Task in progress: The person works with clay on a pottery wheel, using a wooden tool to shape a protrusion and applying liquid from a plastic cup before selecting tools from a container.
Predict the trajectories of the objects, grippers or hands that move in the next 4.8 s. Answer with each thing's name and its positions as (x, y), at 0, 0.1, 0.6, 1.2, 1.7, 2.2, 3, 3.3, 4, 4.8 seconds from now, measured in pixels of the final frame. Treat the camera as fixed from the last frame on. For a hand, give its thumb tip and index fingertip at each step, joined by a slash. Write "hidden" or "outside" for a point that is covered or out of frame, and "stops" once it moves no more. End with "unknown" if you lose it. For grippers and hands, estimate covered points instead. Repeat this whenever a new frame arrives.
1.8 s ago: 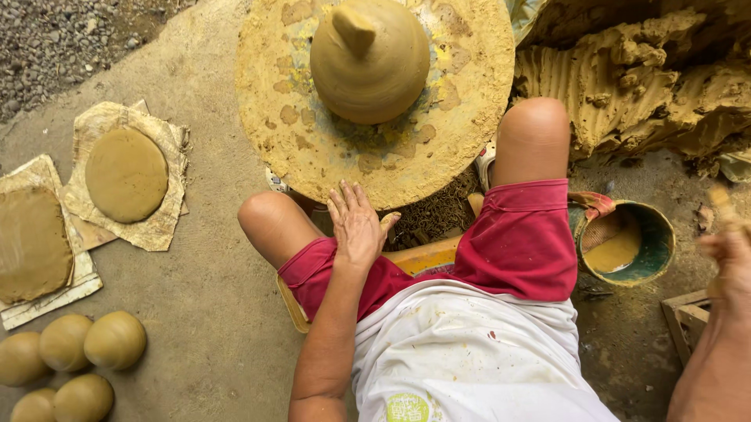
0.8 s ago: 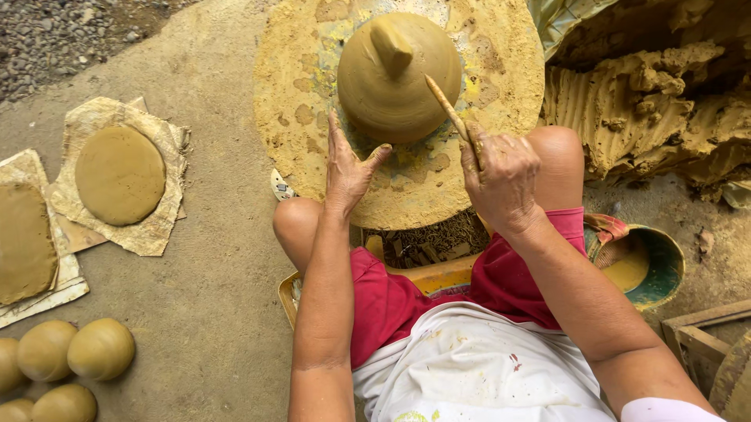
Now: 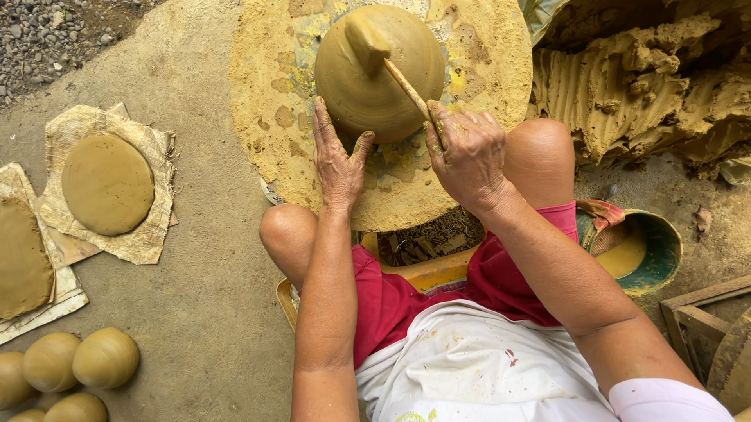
wooden clay tool: (410, 90) (409, 90) (407, 91) (409, 87) (404, 86) (406, 84) (407, 83) (409, 84) (678, 259) (534, 176)
right hand: (430, 123)/(433, 103) (429, 123)/(433, 103) (425, 120)/(427, 99) (420, 125)/(437, 91) (421, 113)/(430, 108) (420, 114)/(433, 96) (419, 106)/(437, 110) (423, 107)/(438, 115) (708, 264)/(709, 275) unknown

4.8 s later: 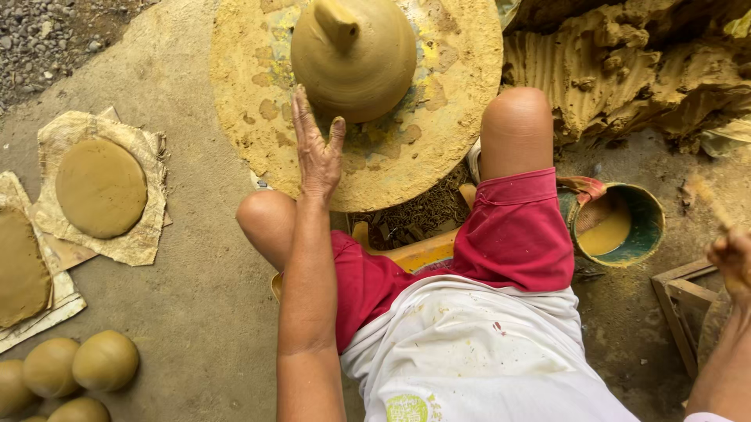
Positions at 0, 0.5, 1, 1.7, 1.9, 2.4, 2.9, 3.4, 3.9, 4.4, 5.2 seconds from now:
wooden clay tool: (520, 158) (381, 87) (370, 73) (368, 73) (365, 72) (363, 70) (361, 66) (362, 68) (358, 65) (389, 90) (464, 94)
left hand: (343, 121)/(299, 91) (346, 121)/(298, 91) (352, 121)/(301, 91) (354, 121)/(302, 91) (353, 121)/(302, 92) (355, 122)/(304, 93) (355, 121)/(304, 92) (355, 120)/(303, 90) (355, 120)/(303, 90) (358, 123)/(304, 89) (351, 184)/(293, 139)

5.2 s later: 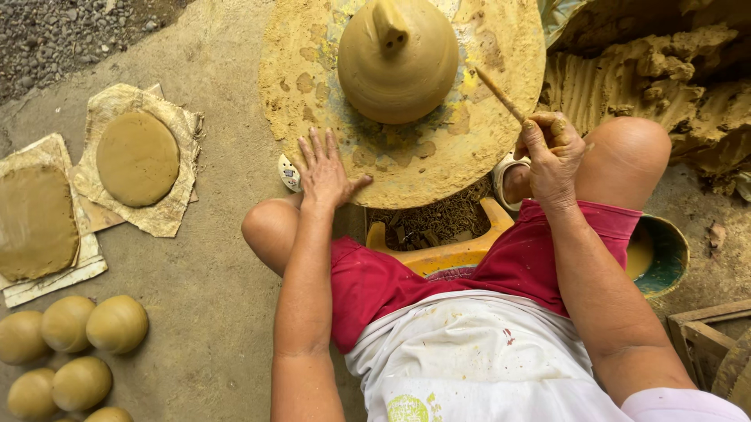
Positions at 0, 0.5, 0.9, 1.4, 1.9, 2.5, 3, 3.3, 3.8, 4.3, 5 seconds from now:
wooden clay tool: (502, 97) (497, 102) (537, 75) (497, 90) (483, 74) (464, 53) stops
round clay pot with protrusion: (398, 61) (396, 61) (390, 66) (389, 64) (396, 78) stops
pottery wheel: (401, 75) (404, 73) (402, 77) (404, 78) (410, 88) stops
left hand: (374, 177)/(324, 126) (332, 155)/(283, 134) (328, 146)/(284, 139) (343, 155)/(289, 141) (350, 157)/(295, 139) (345, 147)/(298, 132) (353, 160)/(306, 135) (343, 156)/(323, 149) (239, 270)/(225, 269) (330, 293)/(303, 304) (275, 305)/(270, 295)
right hand: (528, 121)/(526, 123) (522, 122)/(527, 119) (533, 119)/(534, 103) (467, 152)/(475, 107) (468, 96)/(459, 60) (467, 96)/(439, 62) (468, 83)/(450, 52) (486, 95)/(463, 56) (523, 90)/(504, 55) (557, 84)/(536, 52) unknown

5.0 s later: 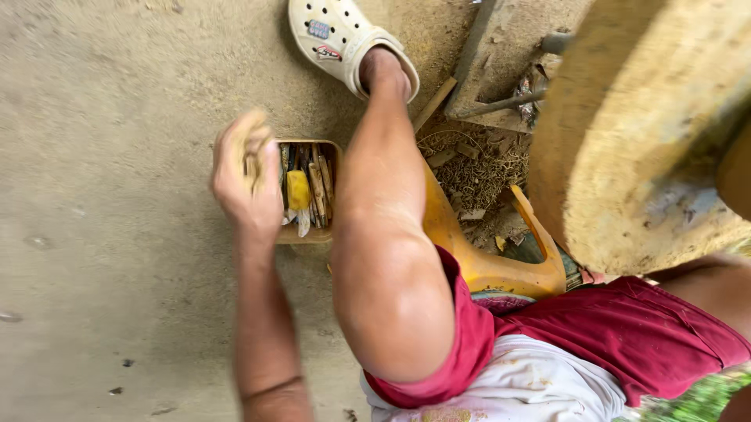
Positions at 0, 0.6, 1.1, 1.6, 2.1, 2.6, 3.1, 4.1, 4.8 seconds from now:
round clay pot with protrusion: (737, 173) (737, 173) (737, 173) (737, 173) (737, 173) (737, 173) (737, 173) outside outside
pottery wheel: (663, 141) (663, 141) (663, 141) (663, 141) (663, 141) (663, 141) (663, 141) (705, 26) (707, 34)
left hand: (277, 143)/(268, 118) (381, 144)/(374, 139) (386, 121)/(380, 114) (412, 128)/(408, 118) (455, 234)/(449, 227) (446, 211)/(437, 213) (466, 208)/(464, 208) (467, 226)/(463, 227) (505, 247)/(501, 241)

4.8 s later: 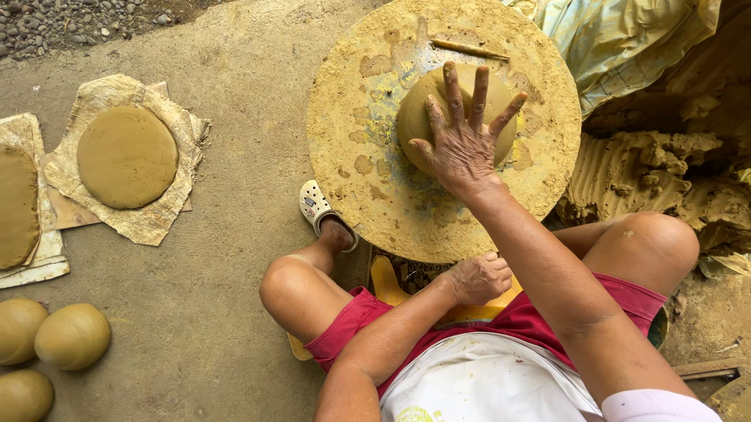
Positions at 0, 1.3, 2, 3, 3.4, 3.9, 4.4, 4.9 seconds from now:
pottery wheel: (444, 128) (459, 144) (459, 144) (459, 144) (459, 144) (459, 144) (444, 128) (453, 127)
clay-smeared clear plastic cup: hidden (536, 250) (525, 258) (547, 293) (542, 301) (564, 261) (558, 241) (516, 250)
left hand: (502, 287)/(497, 283) (515, 277)/(519, 273) (457, 273)/(452, 267) (481, 265)/(482, 258) (480, 263)/(480, 257) (493, 264)/(486, 241) (481, 294)/(455, 243) (488, 267)/(460, 232)
right hand: (414, 146)/(435, 105) (573, 293)/(594, 220) (537, 289)/(555, 237) (532, 329)/(567, 248) (506, 318)/(559, 262) (527, 288)/(591, 222) (527, 266)/(589, 202) (544, 307)/(561, 226)

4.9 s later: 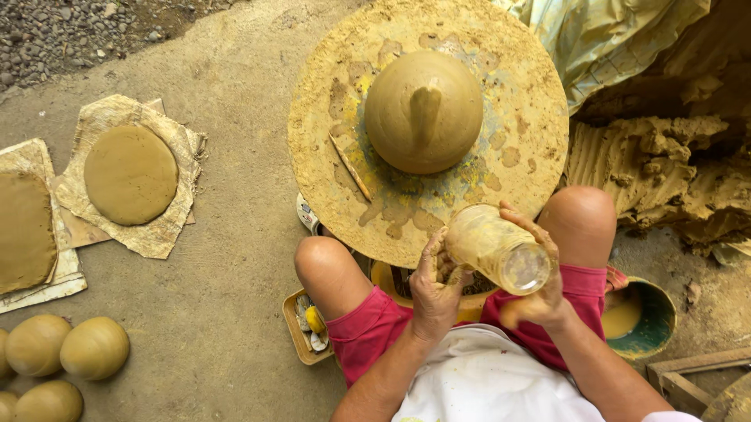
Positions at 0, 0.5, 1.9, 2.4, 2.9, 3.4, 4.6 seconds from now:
clay-smeared clear plastic cup: (498, 250) (493, 217) (478, 187) (476, 185) (481, 183) (482, 183) (518, 241)
left hand: (472, 266)/(444, 231) (456, 229)/(435, 201) (466, 212)/(429, 175) (466, 210)/(428, 174) (472, 213)/(428, 171) (473, 214)/(429, 166) (491, 257)/(461, 212)
right hand: (521, 310)/(538, 225) (510, 196)/(506, 174) (477, 186)/(479, 148) (471, 182)/(476, 142) (470, 190)/(472, 142) (473, 186)/(474, 149) (505, 226)/(506, 194)

